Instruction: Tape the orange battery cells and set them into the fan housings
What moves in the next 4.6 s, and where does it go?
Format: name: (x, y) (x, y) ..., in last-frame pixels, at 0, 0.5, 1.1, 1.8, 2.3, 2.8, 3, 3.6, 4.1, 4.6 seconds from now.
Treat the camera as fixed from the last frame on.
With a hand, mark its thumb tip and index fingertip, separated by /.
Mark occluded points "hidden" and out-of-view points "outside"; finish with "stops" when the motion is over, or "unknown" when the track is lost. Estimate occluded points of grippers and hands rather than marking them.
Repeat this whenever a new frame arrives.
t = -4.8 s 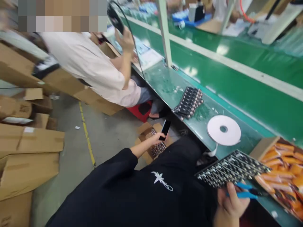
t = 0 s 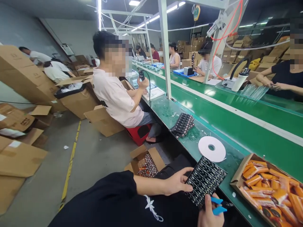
black circuit board panel: (205, 182) (195, 149) (195, 146) (202, 155) (200, 160) (196, 169) (195, 174) (191, 187) (191, 186) (207, 197)
blue-handled cutters: (219, 206) (213, 196) (207, 192) (207, 190) (209, 188) (206, 194) (204, 192) (210, 200) outside (271, 199)
left hand: (194, 195)/(196, 174) (198, 166)/(195, 164) (199, 165)/(195, 167) (202, 169)/(198, 171) (199, 174)/(197, 178) (199, 165)/(197, 163) (200, 169)/(197, 169) (198, 181)/(197, 188) (197, 179)/(194, 181) (215, 191)/(211, 196)
right hand: (206, 194)/(208, 193) (208, 186)/(207, 182) (205, 184)/(202, 181) (209, 185)/(198, 190) (212, 185)/(199, 182) (207, 188)/(198, 184) (209, 189)/(195, 188) (216, 191)/(202, 201) outside (253, 196)/(262, 191)

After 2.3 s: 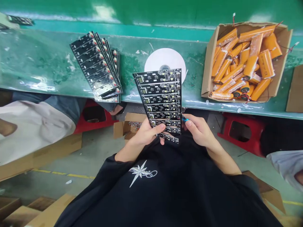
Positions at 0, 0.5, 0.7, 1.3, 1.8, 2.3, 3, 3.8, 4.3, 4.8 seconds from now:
black circuit board panel: (161, 104) (163, 119) (166, 125) (170, 137) (170, 134) (187, 133) (175, 153) (186, 140) (175, 137) (185, 136)
blue-handled cutters: (186, 119) (186, 126) (184, 126) (192, 128) (230, 133) (245, 77) (246, 74) stops
bunch of small circuit boards: hidden hidden hidden hidden hidden hidden (197, 123) (204, 129) (200, 126) (198, 127)
left hand: (167, 127)/(171, 123) (161, 117)/(161, 107) (165, 119)/(166, 113) (172, 130)/(176, 128) (170, 126)/(171, 123) (192, 126)/(191, 124) (192, 146)/(181, 146) (189, 131)/(181, 136) (193, 128)/(182, 133) (188, 124)/(187, 118)
right hand: (186, 122)/(175, 122) (184, 128)/(175, 125) (186, 127)/(174, 131) (193, 123)/(185, 137) (228, 134)/(225, 131) (230, 94)/(238, 77) (205, 122)/(197, 122) (194, 136)/(193, 129) (193, 128)/(195, 127) (187, 133)/(187, 128)

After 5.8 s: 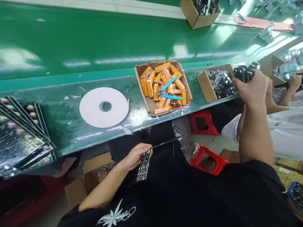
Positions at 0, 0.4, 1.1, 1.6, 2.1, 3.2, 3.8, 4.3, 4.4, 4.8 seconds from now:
black circuit board panel: (144, 164) (145, 163) (147, 152) (149, 146) (154, 156) (163, 150) (216, 85) hidden hidden hidden
blue-handled cutters: (169, 91) (169, 91) (169, 91) (169, 91) (169, 91) (169, 91) (169, 91) (170, 89) (169, 93) (166, 116)
black circuit board panel: (17, 134) (17, 134) (17, 134) (17, 134) (17, 134) (17, 134) outside outside outside outside
left hand: (152, 144)/(145, 155) (153, 144)/(145, 155) (152, 144)/(149, 146) (158, 147)/(157, 147) (160, 165)/(159, 164) (159, 159)/(158, 136) (46, 127)/outside outside outside (2, 161)/outside
right hand: (223, 91)/(224, 91) (235, 76)/(244, 65) (177, 134)/(180, 136) (159, 143)/(160, 147) (161, 154)/(166, 162) (165, 147)/(164, 151) (209, 84)/(208, 78) (167, 95)/(168, 80) unknown

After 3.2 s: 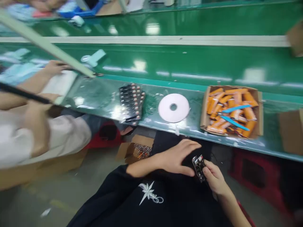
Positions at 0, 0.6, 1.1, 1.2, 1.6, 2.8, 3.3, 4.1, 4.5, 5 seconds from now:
black circuit board panel: (199, 168) outside hidden hidden hidden hidden hidden hidden hidden hidden
blue-handled cutters: (232, 116) (232, 116) (229, 114) (228, 118) (221, 138) (189, 154) (191, 150) (192, 151) (196, 149) (192, 152)
black circuit board panel: (129, 102) (123, 96) (116, 96) (111, 93) (126, 96) (168, 120) (173, 123) (176, 128) (179, 138) (177, 145)
left hand: (194, 175)/(199, 152) (140, 108)/(130, 94) (117, 102)/(117, 91) (105, 100)/(107, 89) (133, 118)/(127, 102) (169, 143)/(163, 123) (174, 147)/(168, 126) (174, 151)/(170, 135) (169, 155)/(174, 143) (175, 139)/(175, 137)
right hand: (204, 167)/(198, 170) (299, 129)/(298, 121) (225, 119)/(231, 106) unknown

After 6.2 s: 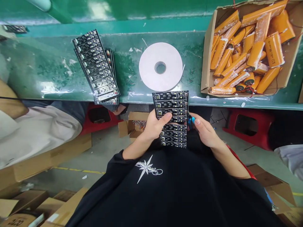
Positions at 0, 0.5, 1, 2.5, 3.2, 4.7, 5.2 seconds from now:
blue-handled cutters: (192, 120) (195, 122) (199, 121) (295, 83) stops
black circuit board panel: (172, 119) (175, 123) (177, 129) (175, 145) (175, 151) (177, 143) (79, 67)
bunch of small circuit boards: hidden hidden hidden (198, 129) (197, 127) (296, 60) hidden
left hand: (172, 113)/(170, 109) (173, 115)/(175, 112) (176, 120)/(178, 117) (195, 131)/(183, 138) (197, 133)/(187, 145) (188, 136)/(194, 129) (82, 53)/(91, 51)
right hand: (195, 119)/(182, 118) (198, 118)/(186, 124) (203, 115)/(191, 125) (194, 134)/(194, 136) (197, 124)/(191, 128) (292, 62)/outside (275, 69)/(278, 59)

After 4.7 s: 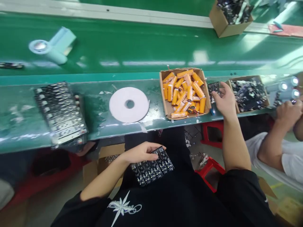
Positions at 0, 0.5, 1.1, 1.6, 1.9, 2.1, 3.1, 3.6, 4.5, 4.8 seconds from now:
black circuit board panel: (152, 166) (55, 116) (57, 111) stops
light blue fan housing: (54, 47) (54, 47) (69, 42) (126, 58) (128, 64) (129, 61) (149, 56) stops
white tape roll: (129, 105) (129, 105) (129, 105) (129, 105) (129, 105) (129, 105) (120, 98) (144, 111) (145, 115) (131, 114)
orange battery cell: hidden hidden hidden hidden hidden hidden (178, 102) (181, 95) (184, 102) (233, 71)
left hand: (161, 157)/(167, 149) (51, 103)/(60, 98) (75, 62)/(57, 44) (120, 62)/(125, 63) (123, 47)/(124, 49) (121, 47)/(126, 45) (127, 116)/(114, 97) (137, 126)/(146, 111) (150, 129)/(151, 119) (137, 125)/(138, 110)
right hand: (212, 93)/(219, 85) (208, 96)/(208, 90) (209, 97)/(209, 91) (210, 93)/(209, 92) (213, 92)/(212, 92) (213, 92)/(212, 92) (164, 107)/(163, 101) (182, 102)/(189, 101) (188, 98)/(192, 89) (223, 79)/(245, 66)

